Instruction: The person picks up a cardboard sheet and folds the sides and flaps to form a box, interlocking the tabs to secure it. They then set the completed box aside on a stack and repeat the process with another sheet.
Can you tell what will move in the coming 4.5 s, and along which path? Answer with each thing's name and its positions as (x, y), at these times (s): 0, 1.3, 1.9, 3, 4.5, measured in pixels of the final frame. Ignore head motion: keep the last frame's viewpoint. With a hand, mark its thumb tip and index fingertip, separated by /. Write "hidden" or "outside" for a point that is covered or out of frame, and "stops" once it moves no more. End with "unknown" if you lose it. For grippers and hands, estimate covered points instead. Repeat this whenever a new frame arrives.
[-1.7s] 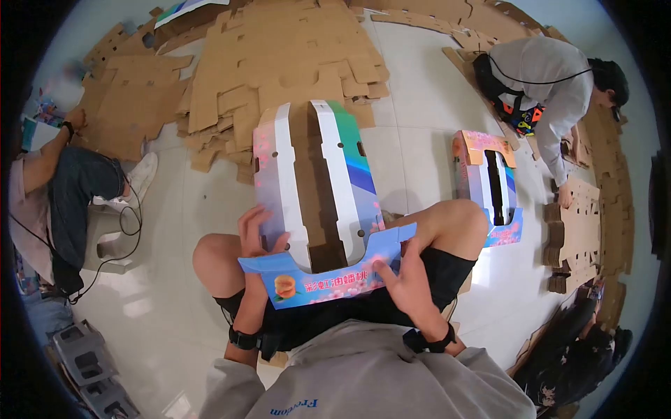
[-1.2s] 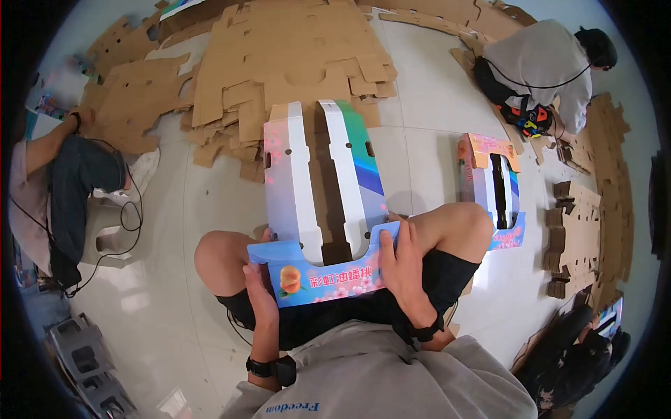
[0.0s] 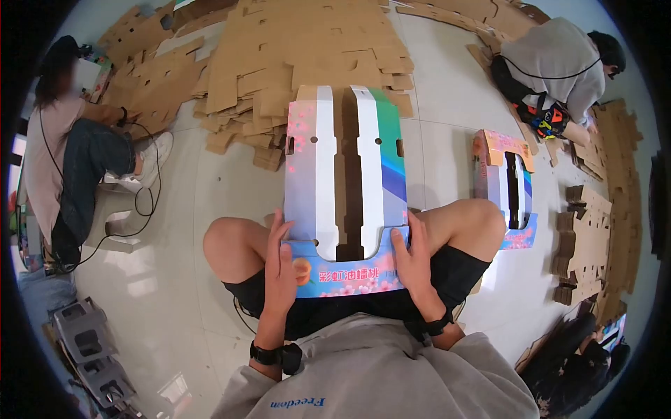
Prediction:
printed cardboard fruit box: (347, 192) (349, 228) (337, 235) (347, 242) (338, 231)
left hand: (285, 244)/(292, 225) (350, 267)/(345, 260) (349, 272)/(338, 278) (317, 168)/(305, 173) (251, 135)/(262, 126)
right hand: (395, 232)/(406, 211) (396, 272)/(405, 231) (363, 282)/(369, 278) (386, 136)/(385, 129) (407, 117)/(390, 112)

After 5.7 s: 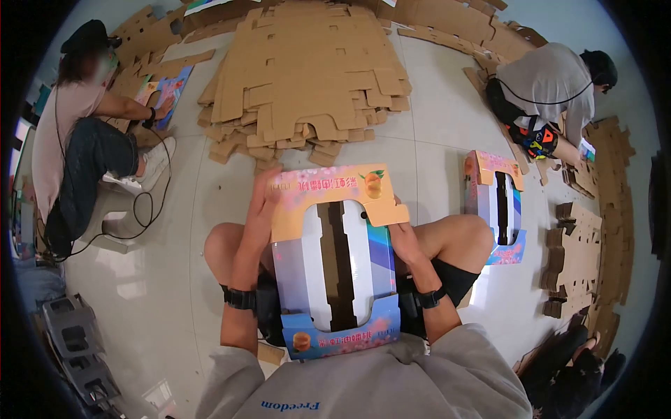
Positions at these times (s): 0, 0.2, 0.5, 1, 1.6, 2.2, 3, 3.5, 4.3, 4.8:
printed cardboard fruit box: (335, 260) (334, 260) (335, 258) (329, 259) (329, 260) (330, 261) (331, 259) (330, 262) (353, 259) (351, 257)
left hand: (276, 189)/(278, 170) (272, 189)/(272, 169) (273, 183)/(273, 164) (272, 200)/(265, 176) (259, 216)/(260, 210) (273, 228)/(263, 203) (265, 232)/(263, 208) (273, 225)/(264, 197) (339, 255)/(315, 212) (334, 245)/(314, 217)
right hand: (384, 211)/(382, 194) (410, 192)/(399, 194) (391, 195)/(388, 208) (374, 205)/(378, 206) (365, 207)/(366, 195) (367, 208)/(367, 197) (370, 207)/(368, 198) (369, 209)/(370, 197) (364, 273)/(387, 212) (371, 265)/(380, 233)

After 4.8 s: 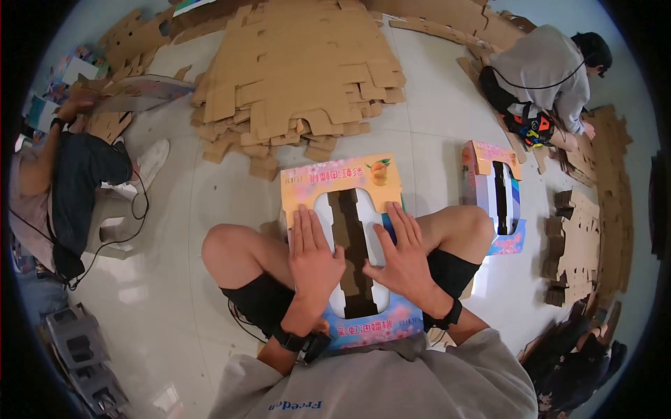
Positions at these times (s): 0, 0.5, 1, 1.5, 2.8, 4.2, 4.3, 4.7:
printed cardboard fruit box: (350, 251) (354, 255) (370, 255) (450, 128) (513, 199) stops
printed cardboard fruit box blank: (299, 63) (299, 63) (299, 63) (299, 63) (299, 63) (321, 37) (320, 35) (317, 30)
left hand: (333, 241)/(311, 213) (305, 246)/(292, 224) (327, 269)/(293, 227) (415, 219)/(337, 146) (289, 150)/(287, 141) (308, 85)/(312, 88) (311, 82)/(313, 84) (314, 73)/(312, 80)
right hand: (371, 259)/(379, 226) (375, 265)/(380, 237) (366, 354)/(361, 321) (440, 287)/(492, 204) (473, 225)/(474, 213) (472, 226)/(473, 225) (471, 226)/(473, 224) (471, 220)/(471, 218)

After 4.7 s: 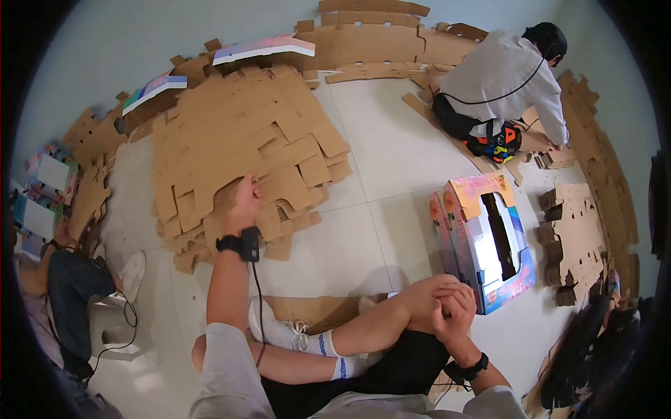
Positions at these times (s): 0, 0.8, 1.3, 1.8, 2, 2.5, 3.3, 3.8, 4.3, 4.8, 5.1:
printed cardboard fruit box blank: (239, 128) (313, 353) (307, 408) outside (322, 357) (322, 366) (317, 355) (314, 338) (296, 328) (293, 326) (284, 338)
left hand: (252, 170)/(252, 178) outside outside (274, 405)/(265, 379) (275, 379)/(274, 356) (282, 378)/(259, 351) (281, 382)/(247, 351) (294, 380)/(279, 353) (299, 380)/(281, 358) (234, 415)/(231, 402) (228, 393)/(214, 385)
right hand: (440, 300)/(439, 299) (393, 350)/(410, 324) (376, 385)/(372, 364) (388, 396)/(386, 380) (420, 388)/(420, 381) (438, 353)/(456, 335) (412, 338)/(433, 323) (419, 330)/(430, 319) (337, 366)/(338, 354) (340, 345)/(365, 292) (349, 363)/(372, 310)

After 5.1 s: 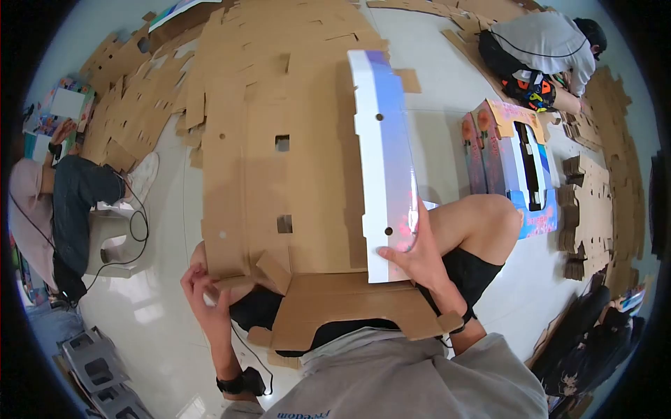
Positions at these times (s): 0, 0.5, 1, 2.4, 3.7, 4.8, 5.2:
printed cardboard fruit box blank: (320, 178) (307, 175) (311, 173) (307, 171) (322, 152) (326, 157) (339, 170)
left hand: (227, 288)/(213, 276) (284, 276)/(292, 267) (334, 253)/(347, 224) (265, 208)/(255, 186) (246, 225)/(256, 221) (264, 206)/(265, 195) (276, 224)/(268, 203)
right hand: (378, 251)/(408, 193) (360, 226)/(379, 170) (360, 205)/(373, 167) (374, 180)/(373, 168) (368, 235)/(398, 185) (372, 227)/(396, 180) (394, 241)/(407, 199)

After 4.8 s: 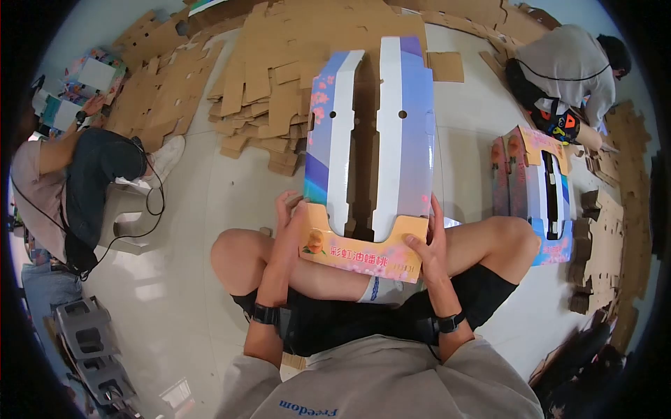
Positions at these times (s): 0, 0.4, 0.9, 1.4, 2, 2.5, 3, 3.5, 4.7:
printed cardboard fruit box blank: (367, 162) (379, 177) (369, 258) (368, 260) (367, 266) (370, 268) (368, 257) (364, 249) (366, 251)
left hand: (299, 203)/(300, 192) (310, 221)/(303, 201) (335, 333)/(308, 290) (328, 265)/(308, 219) (338, 189)/(328, 196) (265, 175)/(279, 170) (298, 166)/(316, 159) (302, 164)/(312, 155) (289, 180)/(290, 151)
right hand: (404, 236)/(430, 194) (423, 252)/(437, 213) (441, 272)/(442, 242) (366, 203)/(383, 168) (365, 206)/(383, 173) (377, 199)/(387, 181) (408, 181)/(401, 163) (447, 135)/(433, 120) (418, 147)/(406, 136)

